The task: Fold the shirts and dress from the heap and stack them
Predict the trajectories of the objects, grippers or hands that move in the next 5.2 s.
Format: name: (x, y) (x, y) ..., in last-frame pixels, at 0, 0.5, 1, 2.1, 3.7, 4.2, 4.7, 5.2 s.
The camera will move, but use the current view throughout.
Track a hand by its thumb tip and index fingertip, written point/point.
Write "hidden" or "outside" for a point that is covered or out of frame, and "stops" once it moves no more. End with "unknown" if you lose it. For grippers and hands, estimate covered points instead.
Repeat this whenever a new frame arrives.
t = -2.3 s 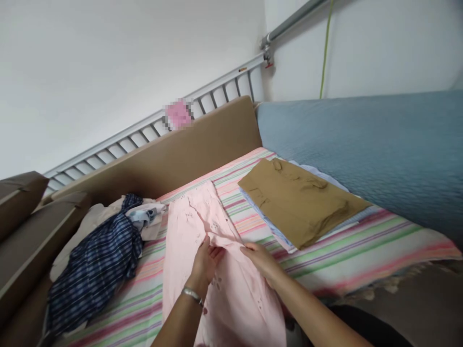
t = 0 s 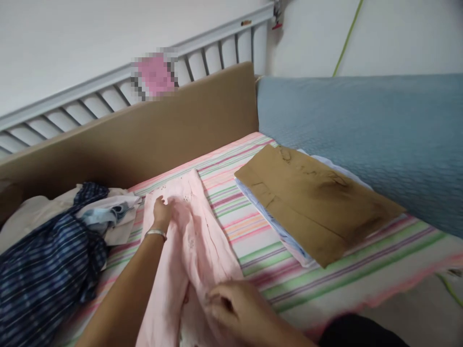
pink eyelet dress: (187, 270) (190, 308) (187, 319) (190, 275) (192, 261) (196, 278) (182, 316) (179, 338)
left hand: (174, 203)/(166, 198) outside/(215, 344) outside (185, 242)/(185, 234) (196, 181)/(192, 185) (196, 235)/(196, 219) outside outside
right hand: (213, 306)/(215, 312) (271, 313)/(270, 322) outside (232, 294)/(234, 301) unknown

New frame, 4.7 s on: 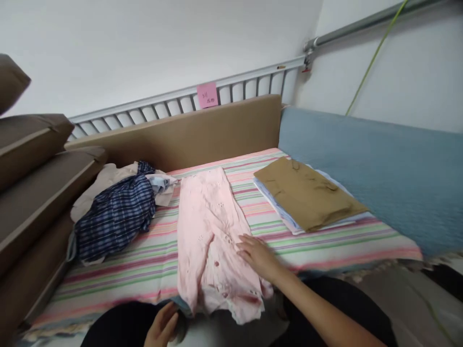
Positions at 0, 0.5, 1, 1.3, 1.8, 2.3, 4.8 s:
pink eyelet dress: (213, 239) (210, 250) (213, 250) (213, 251) (212, 248) (214, 247) (212, 215)
left hand: (176, 312)/(176, 303) (196, 309)/(206, 307) (196, 311)/(199, 311) (195, 308)/(200, 309) (199, 319)/(204, 310) (199, 317)/(205, 309) unknown
right hand: (240, 253)/(235, 246) (257, 285)/(259, 288) (258, 326)/(255, 297) (249, 320)/(250, 290) (251, 295)/(249, 290) (246, 290)/(245, 287) (196, 180)/(200, 173)

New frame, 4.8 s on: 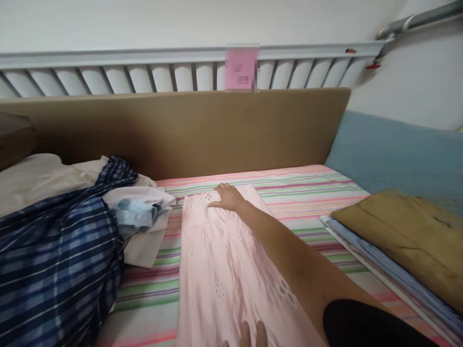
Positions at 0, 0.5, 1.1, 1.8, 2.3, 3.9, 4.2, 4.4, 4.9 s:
pink eyelet dress: (235, 280) (237, 284) outside outside outside outside outside outside outside
right hand: (208, 205)/(213, 190) (209, 206)/(213, 201) (227, 266)/(234, 250) outside (320, 315)/(331, 339) (353, 329)/(323, 290) (365, 330)/(343, 304) (353, 326)/(333, 302) outside/(297, 318)

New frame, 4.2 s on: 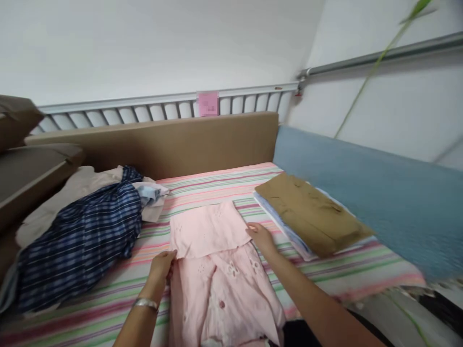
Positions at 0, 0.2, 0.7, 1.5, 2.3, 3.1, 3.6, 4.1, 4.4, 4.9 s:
pink eyelet dress: (218, 275) (220, 274) (219, 274) (220, 282) (219, 295) outside outside (221, 280) (217, 263) (215, 257)
left hand: (179, 246)/(175, 259) (173, 243)/(173, 252) (198, 247)/(195, 233) outside outside outside unknown
right hand: (249, 230)/(247, 225) (246, 230)/(243, 224) (225, 241)/(223, 228) (291, 337)/(284, 327) outside/(272, 341) outside outside (275, 273)/(274, 272) (239, 229)/(238, 227) (229, 229)/(225, 226)

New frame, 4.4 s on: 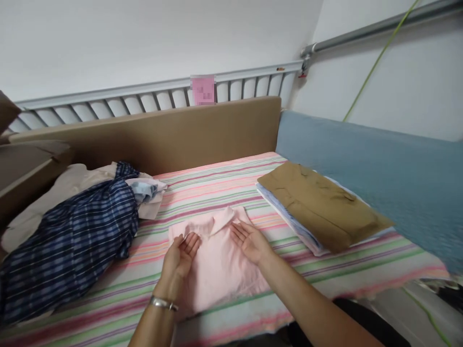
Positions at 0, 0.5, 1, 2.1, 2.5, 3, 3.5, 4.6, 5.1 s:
pink eyelet dress: (217, 262) (215, 257) (218, 261) (218, 261) (225, 256) (225, 253) (227, 255) stops
left hand: (185, 237)/(185, 234) (201, 232)/(200, 222) (206, 242)/(200, 227) (235, 279)/(235, 254) (219, 214)/(221, 213) (223, 215)/(220, 218) (226, 216)/(225, 219) (232, 216)/(231, 217) (229, 213)/(227, 218)
right hand: (240, 223)/(240, 222) (230, 225)/(225, 222) (234, 234)/(230, 225) (248, 220)/(243, 217) (240, 240)/(236, 237) (245, 230)/(241, 230) (242, 219)/(237, 219) (237, 217)/(232, 213) (246, 218)/(236, 207)

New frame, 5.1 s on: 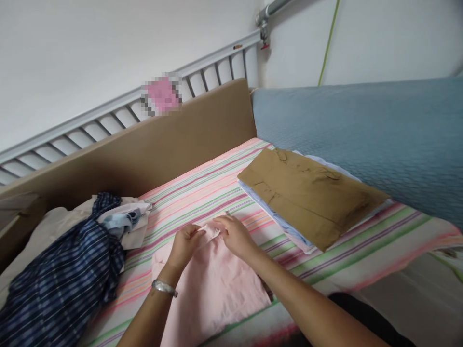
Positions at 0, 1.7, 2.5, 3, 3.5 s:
pink eyelet dress: (208, 281) (208, 281) (214, 282) (296, 171) (292, 188)
left hand: (203, 230)/(204, 234) (154, 295)/(155, 302) unknown
right hand: (224, 229)/(212, 220) (239, 235)/(239, 227) (251, 274)/(241, 259) (347, 183)/(329, 178) (313, 196)/(302, 195)

